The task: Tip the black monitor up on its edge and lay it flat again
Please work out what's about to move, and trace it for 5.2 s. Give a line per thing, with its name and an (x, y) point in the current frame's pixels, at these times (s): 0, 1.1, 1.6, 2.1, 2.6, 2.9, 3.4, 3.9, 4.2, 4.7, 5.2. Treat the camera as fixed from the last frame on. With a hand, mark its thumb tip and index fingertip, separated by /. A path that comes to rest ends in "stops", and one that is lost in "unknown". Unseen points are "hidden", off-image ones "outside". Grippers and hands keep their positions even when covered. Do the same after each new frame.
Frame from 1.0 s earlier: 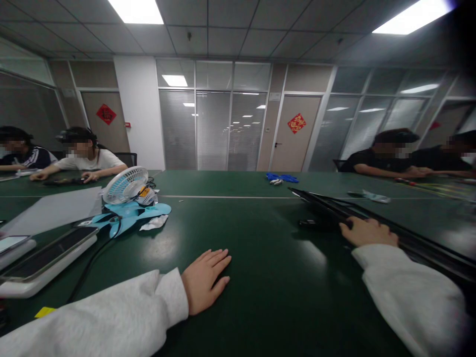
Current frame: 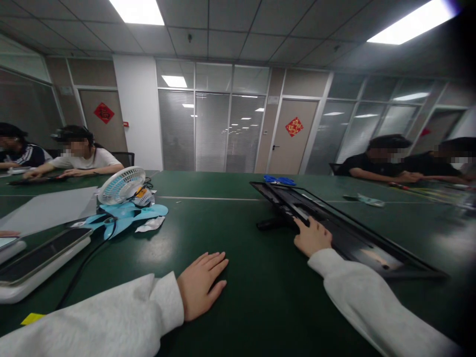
black LG monitor: (327, 226) (239, 224) (234, 230) stops
left hand: (226, 283)/(232, 261) (236, 299)/(243, 255) (243, 337)/(245, 262) (240, 313)/(243, 260) (226, 272)/(228, 238) (226, 274)/(229, 240) (225, 273)/(228, 240) (223, 274)/(228, 241) (224, 273)/(228, 240) (226, 273)/(230, 240) (225, 274)/(230, 243)
right hand: (299, 235)/(296, 219) (268, 252)/(248, 243) (273, 257)/(249, 246) (261, 242)/(259, 234) (262, 242)/(265, 234) (265, 240)/(267, 235) (266, 240)/(267, 234) (267, 239)/(267, 233) (268, 237)/(263, 228) (268, 241)/(260, 232) (264, 248)/(260, 240)

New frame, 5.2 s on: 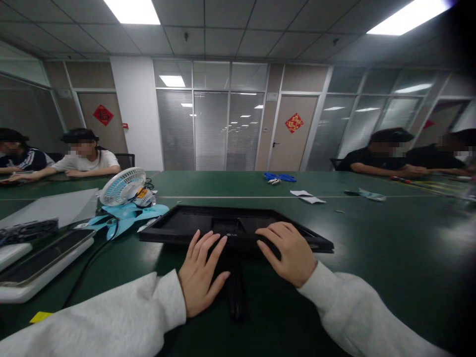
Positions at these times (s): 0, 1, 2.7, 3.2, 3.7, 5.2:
left hand: (222, 269)/(227, 239) (208, 238)/(211, 223) unknown
right hand: (261, 243)/(257, 235) (278, 229)/(272, 212) (239, 203)/(240, 202) (233, 206)/(234, 205) (225, 208)/(224, 205) (248, 241)/(240, 225)

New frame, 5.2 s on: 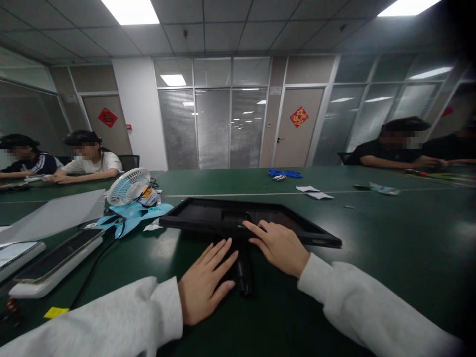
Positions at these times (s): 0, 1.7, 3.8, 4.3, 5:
black LG monitor: (242, 220) (372, 222) hidden (373, 231) (286, 215)
left hand: (232, 282)/(240, 253) (226, 304)/(235, 275) (226, 305)/(235, 276) (228, 306)/(238, 278) (227, 301)/(238, 265)
right hand: (254, 238)/(246, 223) (346, 214)/(370, 225) unknown

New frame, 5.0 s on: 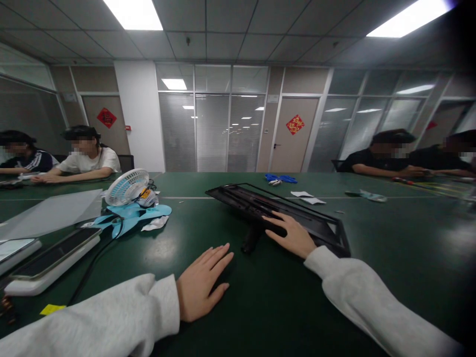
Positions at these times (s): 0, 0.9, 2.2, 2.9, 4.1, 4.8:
black LG monitor: (279, 214) (238, 226) stops
left hand: (226, 286)/(236, 255) (222, 275)/(238, 247) (223, 276)/(237, 246) (219, 268)/(228, 234) (217, 268)/(228, 237) (219, 269)/(229, 238)
right hand: (268, 230)/(265, 218) (253, 251)/(243, 239) (251, 241)/(253, 230) (256, 238)/(262, 228) (259, 239)/(265, 228) (261, 234)/(262, 227)

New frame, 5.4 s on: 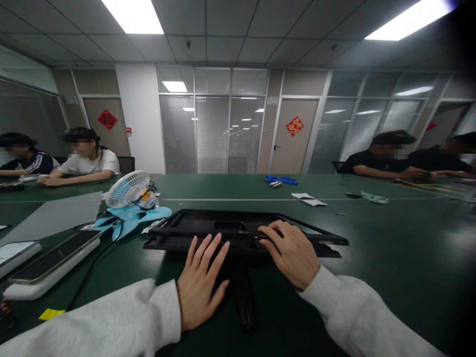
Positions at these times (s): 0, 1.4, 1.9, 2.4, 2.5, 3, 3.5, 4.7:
right hand: (263, 239)/(260, 231) (263, 239)/(259, 228) (263, 241)/(260, 232) (263, 241)/(261, 233) (263, 240)/(261, 233) (262, 241)/(260, 233) (262, 243)/(255, 231) (259, 254)/(253, 239)

